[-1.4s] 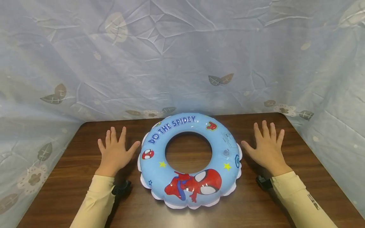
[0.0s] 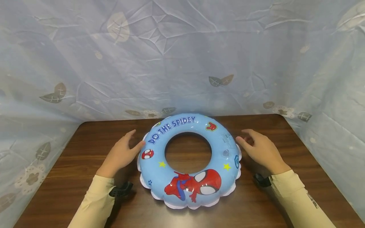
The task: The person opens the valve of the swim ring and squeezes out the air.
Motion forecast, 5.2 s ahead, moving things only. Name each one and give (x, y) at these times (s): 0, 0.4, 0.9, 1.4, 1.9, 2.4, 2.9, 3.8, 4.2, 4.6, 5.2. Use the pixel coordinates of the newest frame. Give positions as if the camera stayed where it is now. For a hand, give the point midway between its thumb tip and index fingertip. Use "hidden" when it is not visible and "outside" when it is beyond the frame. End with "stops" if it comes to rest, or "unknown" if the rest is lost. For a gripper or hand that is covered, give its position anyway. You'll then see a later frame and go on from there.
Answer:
left hand: (139, 136) (148, 144) (150, 144) (157, 147) (159, 152) (164, 155) (165, 157) (173, 170) (174, 172) (175, 172) unknown
right hand: (238, 135) (225, 148) (225, 155) (227, 149) (226, 149) (227, 147) (228, 148) (228, 148) (228, 148) (229, 148) (229, 143)

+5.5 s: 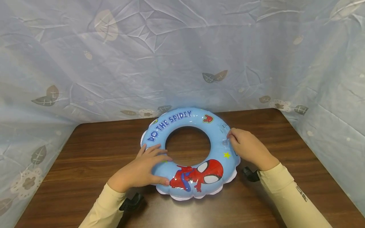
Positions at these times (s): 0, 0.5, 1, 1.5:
left hand: (171, 171) (171, 171) (171, 171) (179, 173)
right hand: (228, 138) (228, 140) (217, 141) (197, 175)

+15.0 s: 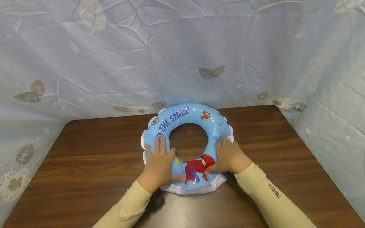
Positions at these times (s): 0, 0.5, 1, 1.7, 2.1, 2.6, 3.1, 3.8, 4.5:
left hand: (179, 163) (178, 163) (178, 161) (176, 161) (175, 159) (170, 154) (175, 159) (178, 163) (177, 162)

